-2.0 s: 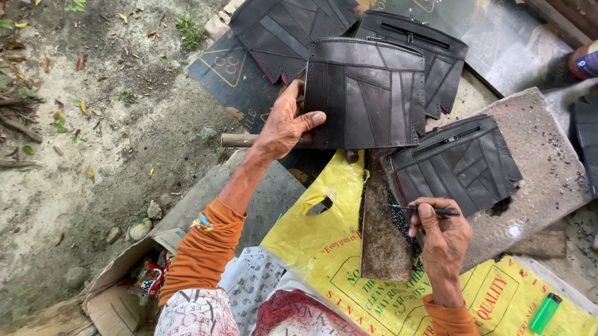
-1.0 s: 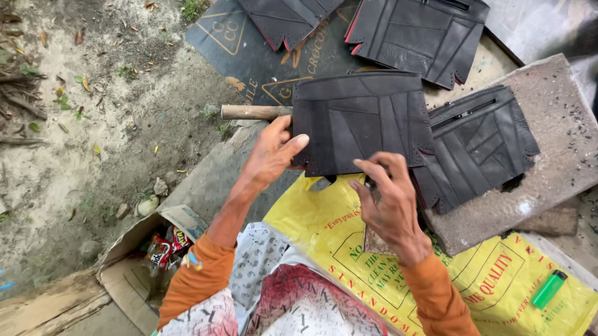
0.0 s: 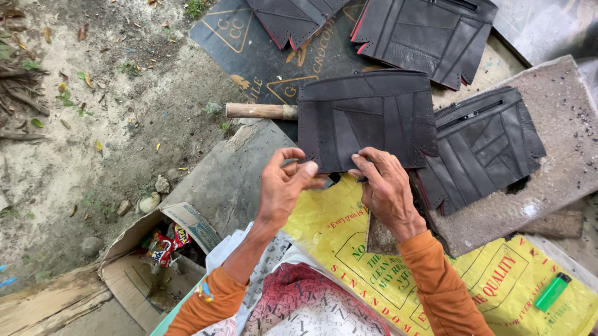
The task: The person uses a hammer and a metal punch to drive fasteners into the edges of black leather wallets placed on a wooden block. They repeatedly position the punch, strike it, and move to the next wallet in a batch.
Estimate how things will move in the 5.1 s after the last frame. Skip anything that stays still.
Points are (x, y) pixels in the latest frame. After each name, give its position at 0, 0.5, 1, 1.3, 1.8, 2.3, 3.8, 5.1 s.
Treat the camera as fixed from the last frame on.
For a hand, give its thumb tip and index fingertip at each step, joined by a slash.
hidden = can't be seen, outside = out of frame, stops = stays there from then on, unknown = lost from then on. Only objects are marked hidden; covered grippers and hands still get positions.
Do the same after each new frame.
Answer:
black patchwork leather wallet panel: (366, 119) (369, 114) (382, 120) (388, 114) (390, 121) (391, 123) (321, 4) (321, 4)
black leather wallet panel with zipper: (482, 147) (494, 137) (509, 143) (509, 143) (509, 143) (509, 143) (509, 143) (476, 141)
slim dark metal punch: (431, 187) (454, 189) (422, 200) (407, 196) (395, 187) (398, 180) (557, 234) (527, 210)
left hand: (306, 165)/(302, 158) (321, 160)/(320, 147) (343, 165)/(342, 149) (351, 166)/(350, 152) (353, 163)/(350, 139) (349, 159)/(346, 137) (396, 82)/(401, 55) (420, 125)/(432, 97)
right hand: (358, 170)/(358, 156) (446, 190)/(459, 177) (412, 198)/(412, 188) (417, 171)/(410, 182) (390, 167)/(390, 181) (382, 167)/(383, 178) (572, 240)/(568, 239) (545, 202)/(543, 205)

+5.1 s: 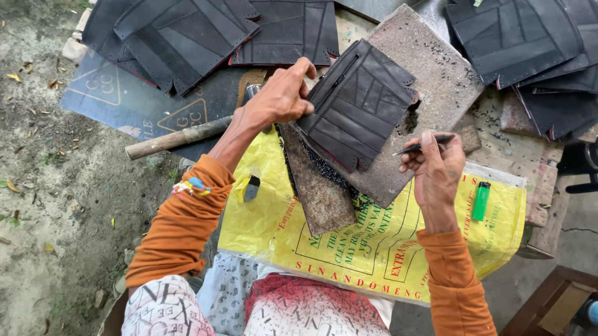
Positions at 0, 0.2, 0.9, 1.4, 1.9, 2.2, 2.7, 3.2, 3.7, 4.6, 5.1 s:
black leather wallet panel with zipper: (360, 105) (358, 103) (353, 97) (353, 99) (352, 104) (349, 104) (343, 105) stops
ball-peen hammer with wooden handle: (201, 132) (201, 132) (201, 132) (201, 132) (201, 132) (201, 132) (187, 139) (197, 124) (219, 120) (175, 89) (229, 129)
slim dark metal punch: (422, 146) (407, 138) (352, 137) (341, 123) (335, 121) (323, 117) (313, 113) (311, 111) stops
left hand: (309, 109)/(309, 82) (307, 127)/(306, 108) (306, 118)/(307, 108) (311, 124)/(311, 105) (309, 123)/(311, 106) (302, 113)/(302, 99) (243, 128)/(228, 117) (240, 121)/(227, 120) (272, 119)/(260, 116) (257, 86)/(245, 79) (267, 128)/(250, 124)
right hand: (430, 133)/(433, 136) (399, 140)/(410, 127) (339, 136)/(351, 135) (337, 122)/(341, 119) (337, 115)/(338, 115) (319, 112)/(321, 116) (306, 111)/(308, 114) (306, 108)/(307, 114) (300, 111)/(304, 111) (294, 115)/(304, 113) (308, 106)/(314, 108)

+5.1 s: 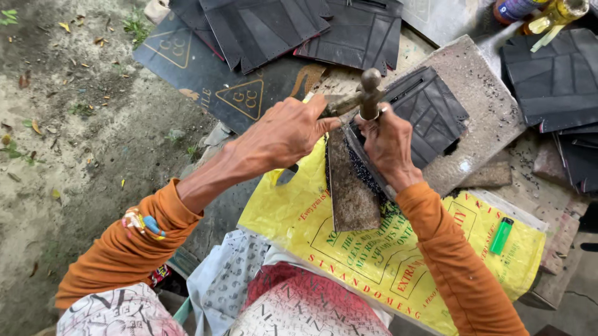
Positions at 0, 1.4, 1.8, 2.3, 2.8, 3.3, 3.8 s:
ball-peen hammer with wooden handle: (322, 112) (362, 61) (313, 121) (309, 115) (319, 109) (354, 92) (342, 112)
slim dark metal punch: (364, 119) (368, 120) (384, 124) (382, 129) (379, 127) (371, 125) (378, 128)
left hand: (335, 122)/(316, 115) (381, 67)/(368, 61) (332, 130)/(310, 125) (330, 122)/(310, 117) (337, 121)/(314, 117) (375, 102)/(356, 96) (354, 126)/(332, 117)
right hand: (367, 112)/(372, 115) (360, 117)/(366, 122) (381, 117)/(380, 121) (384, 127)/(380, 132) (373, 125)/(374, 129) (366, 125)/(370, 129) (376, 122)/(378, 123)

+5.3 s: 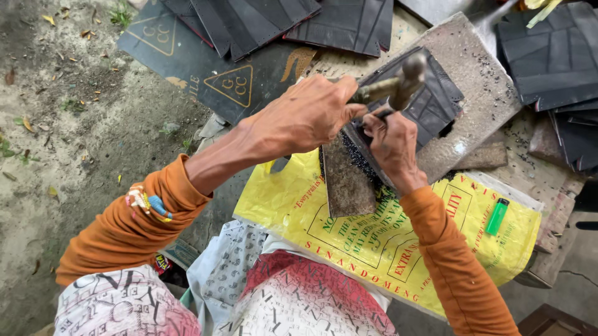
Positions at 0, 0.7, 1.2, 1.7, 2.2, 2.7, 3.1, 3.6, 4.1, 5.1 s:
ball-peen hammer with wooden handle: (348, 96) (355, 80) (352, 98) (341, 92) (361, 106) (363, 111) (256, 100) (263, 101) stops
slim dark metal punch: (378, 115) (381, 119) (384, 119) (387, 124) (381, 124) (384, 123) (464, 142) (441, 131) (434, 137) (413, 129)
left hand: (360, 110)/(335, 105) (377, 94)/(356, 84) (363, 112)/(339, 107) (358, 105)/(332, 96) (381, 120)/(351, 111) (372, 124)/(354, 109) (284, 100)/(271, 88) (362, 111)/(364, 79) (363, 116)/(364, 77) (364, 126)/(361, 78)
right hand: (369, 116)/(370, 120) (371, 118)/(373, 124) (374, 117)/(374, 123) (382, 121)/(383, 126) (373, 122)/(374, 126) (378, 121)/(378, 125) (458, 140)/(450, 133) (430, 129)/(443, 124) (405, 134)/(430, 128) (415, 121)/(413, 122)

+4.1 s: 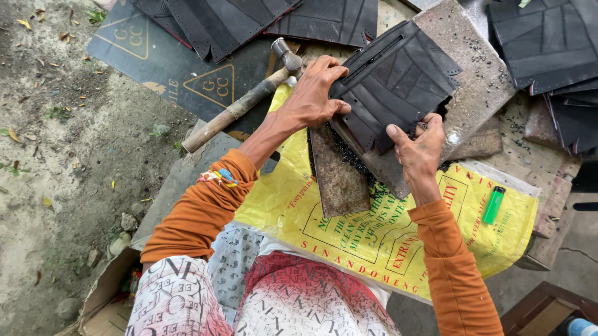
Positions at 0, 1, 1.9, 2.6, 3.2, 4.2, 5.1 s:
black leather wallet panel with zipper: (394, 86) (383, 84) stops
ball-peen hammer with wooden handle: (245, 103) (245, 103) (245, 101) (282, 83) (346, 29) (312, 89) (361, 20)
slim dark metal punch: (420, 127) (397, 120) (372, 111) (368, 110) (362, 107) (370, 112) (364, 113)
left hand: (347, 111)/(344, 71) (348, 120)/(342, 72) (302, 95)/(288, 67) (298, 92)/(286, 92) (368, 52)/(350, 42) (333, 100)/(308, 93) (392, 30)/(384, 16)
right hand: (390, 126)/(415, 118) (398, 113)/(397, 113) (364, 107)/(365, 112) (360, 108)/(360, 112) (359, 108)/(359, 113) (364, 110)/(365, 114) (359, 109)/(361, 119)

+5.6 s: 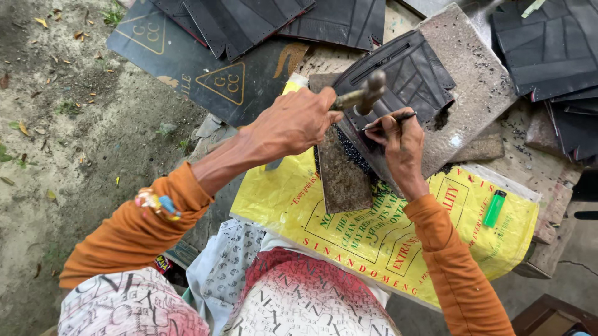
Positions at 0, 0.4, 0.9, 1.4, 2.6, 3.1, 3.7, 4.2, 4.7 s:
black leather wallet panel with zipper: (398, 87) (398, 87) (398, 87) (398, 87) (398, 87) (398, 87) (398, 87) (402, 85) (406, 77)
ball-peen hammer with wooden handle: (320, 107) (297, 111) (313, 99) (357, 85) (346, 102) (404, 45) (269, 104) (252, 101) (252, 101)
slim dark metal punch: (391, 122) (386, 123) (386, 123) (379, 123) (385, 126) (382, 125) (407, 133) (443, 127) (425, 123)
left hand: (341, 115)/(321, 112) (329, 118)/(313, 111) (341, 107)/(319, 101) (376, 98)/(352, 89) (361, 116)/(343, 104) (420, 68)/(411, 53) (299, 103)/(284, 98) (350, 108)/(356, 95) (359, 110)/(354, 81)
right hand: (388, 115)/(386, 120) (383, 120)/(380, 125) (379, 121)/(379, 125) (374, 122)/(376, 123) (377, 124)/(377, 131) (375, 124)/(376, 129) (417, 124)/(412, 130) (426, 124)/(433, 116) (391, 122)/(416, 112)

